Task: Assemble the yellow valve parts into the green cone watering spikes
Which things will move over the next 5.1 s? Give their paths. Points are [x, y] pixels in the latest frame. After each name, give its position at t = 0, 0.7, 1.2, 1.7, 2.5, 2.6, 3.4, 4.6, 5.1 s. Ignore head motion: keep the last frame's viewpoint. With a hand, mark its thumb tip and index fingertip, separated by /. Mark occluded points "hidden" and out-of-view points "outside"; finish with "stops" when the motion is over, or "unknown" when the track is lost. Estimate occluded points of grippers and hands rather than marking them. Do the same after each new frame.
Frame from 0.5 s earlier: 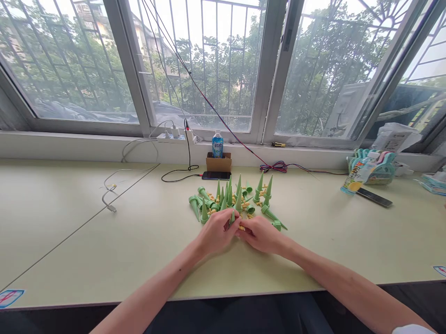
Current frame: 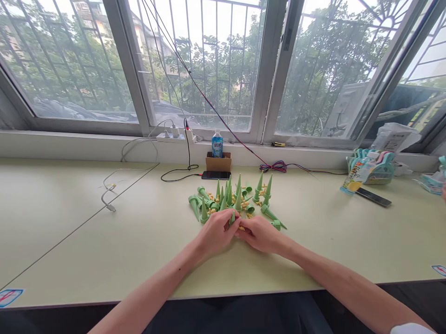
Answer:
small yellow valve: [242, 228] hidden hidden hidden [240, 219] [240, 220] stops
left hand: [238, 220]/[237, 224] [238, 221]/[238, 225] [238, 220]/[238, 226] [238, 217]/[238, 219] [237, 206]/[240, 211] [237, 207]/[240, 210] [243, 216]/[243, 212] [237, 217]/[239, 211] [239, 219]/[239, 214]
right hand: [237, 232]/[243, 237] [236, 232]/[244, 238] [237, 230]/[243, 237] [239, 221]/[246, 231] [237, 223]/[244, 229] [237, 224]/[245, 229] [235, 229]/[244, 235] [238, 226]/[238, 218] [237, 227]/[237, 219]

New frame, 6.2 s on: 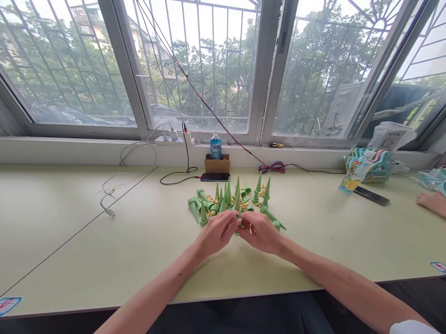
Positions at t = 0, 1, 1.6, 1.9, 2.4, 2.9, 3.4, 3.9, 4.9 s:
green cone watering spike: [238, 219] [258, 198] [251, 206] [251, 206] [251, 206] [251, 206] [251, 206] [251, 206] hidden
green cone watering spike: [270, 215] [270, 215] [270, 215] [270, 215] [270, 215] [270, 215] [270, 215] [270, 215] [240, 219]
left hand: [237, 221]/[238, 222] [236, 221]/[228, 232] [238, 222]/[228, 233] [237, 223]/[228, 234] [237, 224]/[228, 235] [235, 224]/[226, 235] [233, 224]/[224, 234] [235, 226]/[226, 236] [239, 227]/[232, 226]
right hand: [238, 227]/[246, 232] [258, 198]/[263, 205] [257, 197]/[255, 202] [256, 198]/[254, 198] [256, 197]/[257, 205] [254, 196]/[252, 199] [265, 187]/[262, 190] [265, 209]/[277, 214] [242, 225]/[253, 230]

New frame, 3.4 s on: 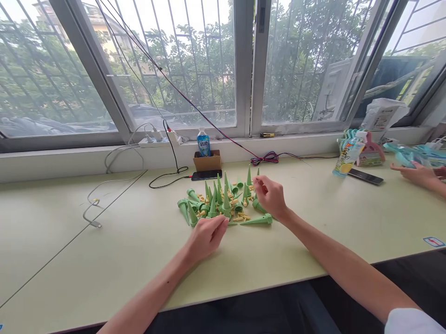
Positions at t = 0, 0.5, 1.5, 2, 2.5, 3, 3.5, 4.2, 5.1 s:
green cone watering spike: [261, 208] [261, 208] [231, 217] [226, 221] [227, 219] [225, 219] [222, 217] [224, 220] [224, 220]
small yellow valve: hidden hidden hidden hidden hidden hidden [238, 210] [230, 215] [234, 215]
left hand: [225, 223]/[216, 234] [227, 225]/[218, 235] [231, 225]/[224, 224] [230, 222]/[225, 220] [231, 222]/[228, 217] [230, 218]/[229, 213] [225, 211]/[225, 206] stops
right hand: [255, 181]/[253, 184] [259, 203]/[270, 206] [234, 222]/[246, 226] [240, 219]/[242, 223] [245, 214]/[248, 217] [246, 213]/[248, 216] [243, 212]/[239, 212] [233, 224]/[228, 210] [235, 217]/[240, 214]

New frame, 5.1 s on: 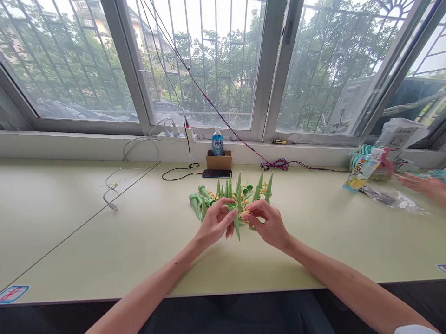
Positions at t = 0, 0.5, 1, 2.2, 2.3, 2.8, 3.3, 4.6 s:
left hand: [238, 210]/[236, 206] [240, 212]/[235, 208] [241, 216]/[230, 213] [239, 214]/[231, 210] [239, 214]/[231, 210] [241, 218]/[233, 213] [239, 215]/[233, 211] [230, 208]/[228, 233]
right hand: [245, 216]/[250, 214] [244, 214]/[250, 217] [243, 215]/[251, 220] [245, 212]/[243, 216] [244, 213]/[244, 218] [245, 212]/[251, 226] stops

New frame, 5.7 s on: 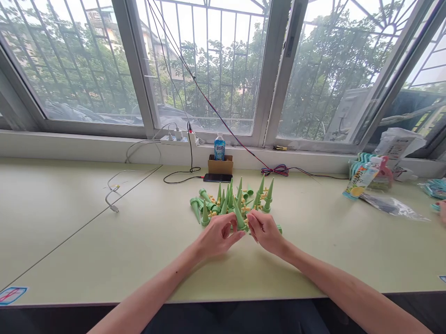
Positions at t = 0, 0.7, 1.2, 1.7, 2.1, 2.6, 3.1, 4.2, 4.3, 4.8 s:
green cone watering spike: [240, 219] [242, 218] [242, 223] [241, 227] [242, 229] [240, 222] stops
left hand: [244, 233]/[234, 235] [239, 223]/[237, 214] [237, 215]/[235, 238] [240, 220]/[234, 234] [242, 225]/[232, 232] [243, 229]/[242, 223] [242, 226]/[234, 229] [239, 219]/[232, 236] [239, 219]/[231, 237] [241, 222]/[231, 235]

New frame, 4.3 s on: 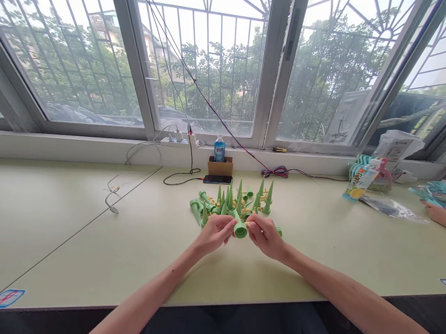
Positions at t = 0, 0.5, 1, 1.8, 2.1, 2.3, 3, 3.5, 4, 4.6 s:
left hand: [239, 221]/[231, 239] [241, 224]/[231, 236] [242, 228]/[230, 236] [242, 227]/[236, 232] [231, 218]/[240, 223] [231, 216]/[233, 231] [240, 219]/[234, 243] [241, 220]/[233, 240] [240, 221]/[232, 235] [241, 222]/[229, 233]

